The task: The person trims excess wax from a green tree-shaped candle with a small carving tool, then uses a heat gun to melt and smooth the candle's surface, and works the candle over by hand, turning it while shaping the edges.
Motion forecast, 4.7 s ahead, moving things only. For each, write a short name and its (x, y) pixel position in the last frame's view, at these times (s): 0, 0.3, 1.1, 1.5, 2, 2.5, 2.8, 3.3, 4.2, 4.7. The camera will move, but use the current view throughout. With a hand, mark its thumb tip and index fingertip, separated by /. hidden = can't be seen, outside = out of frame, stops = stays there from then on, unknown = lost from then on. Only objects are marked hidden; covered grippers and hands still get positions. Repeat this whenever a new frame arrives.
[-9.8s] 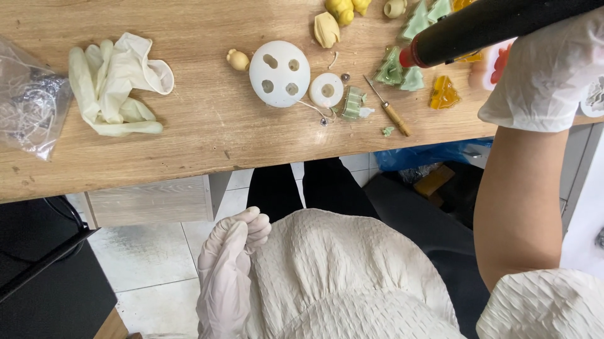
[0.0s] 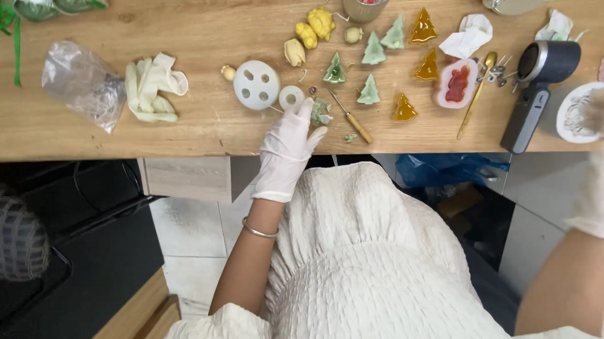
small green wax chunk: hidden hidden (326, 111) (319, 115) (322, 138) (324, 148) (317, 122) (331, 114) (323, 105) (323, 105)
small pale triangular scraper: (327, 119) (328, 115) (332, 107) (335, 120) (340, 136) (345, 153) (358, 128) (358, 124) (338, 121) (335, 133)
left hand: (321, 131)/(308, 100) (322, 119)/(305, 116) (323, 124)/(321, 97) (333, 118)/(338, 110) (337, 141)/(338, 141) (337, 151)/(335, 156) (334, 124)/(336, 127) (330, 118)/(331, 108) (336, 128)/(346, 117) (333, 136)/(336, 124)

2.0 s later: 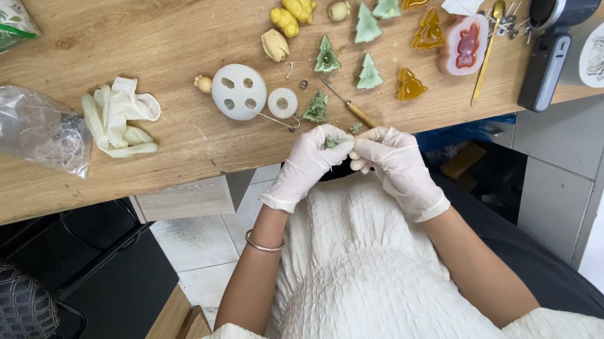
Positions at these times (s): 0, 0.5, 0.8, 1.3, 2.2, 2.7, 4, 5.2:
small green wax chunk: (332, 142) (337, 153) (324, 126) (335, 111) (326, 106) stops
small pale triangular scraper: (354, 137) (362, 154) (373, 125) (370, 119) (351, 123) (348, 135) (345, 116) (339, 116)
left hand: (350, 143)/(350, 142) (352, 154)/(351, 159) (344, 125)/(346, 127) (336, 116)/(332, 103) (349, 129)/(357, 114) (344, 138)/(345, 123) (341, 124)/(346, 110) (336, 124)/(339, 111)
right hand: (359, 143)/(359, 142) (368, 151)/(368, 152) (388, 127)/(385, 131) (382, 123)/(381, 123) (352, 146)/(355, 138) (347, 149)/(353, 135) (358, 130)/(351, 132) (346, 140)/(340, 149)

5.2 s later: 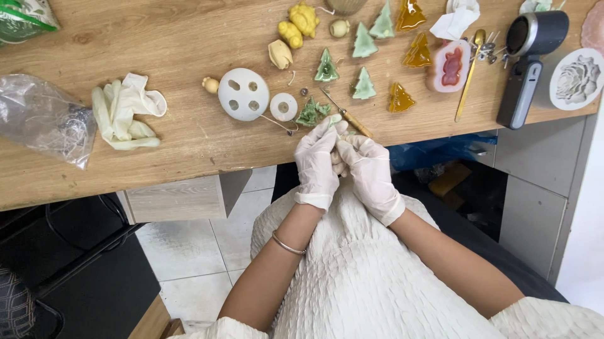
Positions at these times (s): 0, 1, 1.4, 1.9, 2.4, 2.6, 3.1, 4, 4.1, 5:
green tree-shaped candle: (309, 113) (309, 113) (309, 113) (309, 113) (309, 113) (309, 113) (309, 113) (309, 113) (309, 113) (321, 115)
small pale triangular scraper: (336, 120) (332, 118) (331, 123) (353, 130) (338, 170) (332, 173) (342, 118) (348, 116) (347, 116) (354, 104)
left hand: (333, 128)/(336, 116) (286, 130)/(308, 126) (268, 128)/(295, 114) (316, 105)/(303, 80) (325, 103)/(285, 74) (348, 101)/(265, 63) (340, 117)/(282, 74) (322, 133)/(309, 88) (322, 131)/(315, 88) (328, 132)/(314, 113)
right hand: (342, 142)/(336, 151) (336, 127)/(337, 116) (336, 132)/(332, 130) (358, 141)/(344, 139) (352, 177)/(343, 167) (345, 182)/(335, 174) (348, 126)/(350, 121) (349, 125)/(353, 114) (351, 127)/(355, 116) (364, 115)/(361, 112)

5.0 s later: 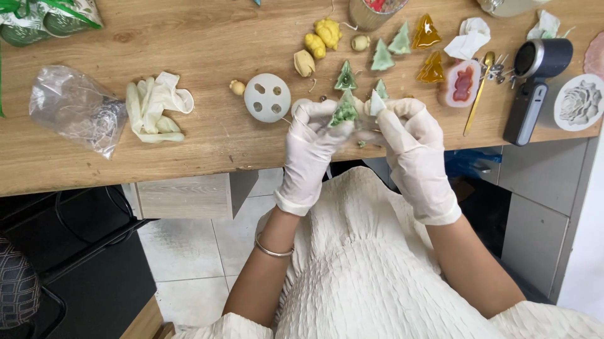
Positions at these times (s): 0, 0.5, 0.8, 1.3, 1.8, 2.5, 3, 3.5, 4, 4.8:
green tree-shaped candle: (344, 111) (338, 129) (336, 130) (335, 152) (354, 142) (330, 171) (334, 163) (332, 146) (341, 135) (332, 131)
small pale triangular scraper: (377, 103) (408, 99) (379, 133) (381, 132) (372, 135) (356, 135) hidden hidden hidden (344, 136)
left hand: (350, 127)/(337, 109) (328, 100)/(363, 74) (323, 97)/(356, 77) (316, 111)/(358, 82) (336, 133)/(341, 101) (308, 126)/(349, 92) (311, 117)/(352, 89) (284, 102)/(353, 84) (285, 94)/(359, 83) (295, 94)/(345, 71)
right hand: (386, 113)/(382, 110) (413, 114)/(408, 109) (393, 144)/(399, 137) (377, 148)/(394, 155) (370, 145)/(384, 154) (356, 148)/(361, 147) (353, 146)/(355, 154) (353, 132)/(354, 147) (335, 141)/(338, 154) (349, 152)/(343, 160)

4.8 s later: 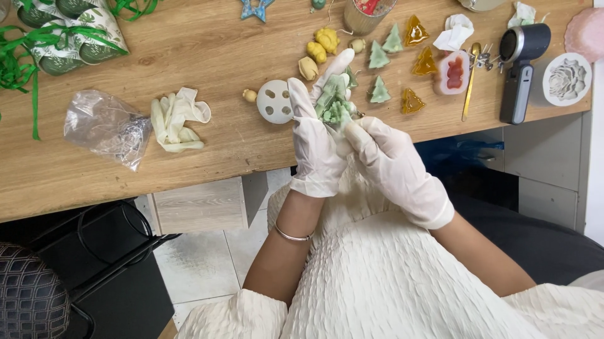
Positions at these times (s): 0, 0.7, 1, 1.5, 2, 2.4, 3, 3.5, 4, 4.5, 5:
green tree-shaped candle: (334, 102) (335, 102) (342, 106) (330, 110) (342, 113) (355, 121) (352, 109) (356, 111) (358, 117) (360, 124) (355, 116)
small pale triangular scraper: (345, 119) (346, 121) (346, 122) (347, 123) (351, 128) (355, 131) (360, 136) hidden hidden hidden (351, 139)
left hand: (299, 82)/(342, 62) (286, 80)/(346, 56) (301, 78)/(355, 66) (290, 80)/(340, 68) (301, 83)/(357, 75) (306, 87)/(371, 79) (324, 83)/(362, 85) (332, 95)/(338, 80) (323, 84)/(370, 117) (319, 89)/(369, 117) (312, 94)/(363, 101)
right hand: (352, 133)/(346, 142) (342, 129)/(359, 133) (341, 128)/(346, 128) (346, 128)/(350, 150) (345, 131)/(349, 153) (347, 142)/(355, 161) (369, 128)/(388, 153) (361, 131)/(375, 152) (356, 140)/(380, 158) (354, 147)/(376, 162) (363, 138)/(361, 141)

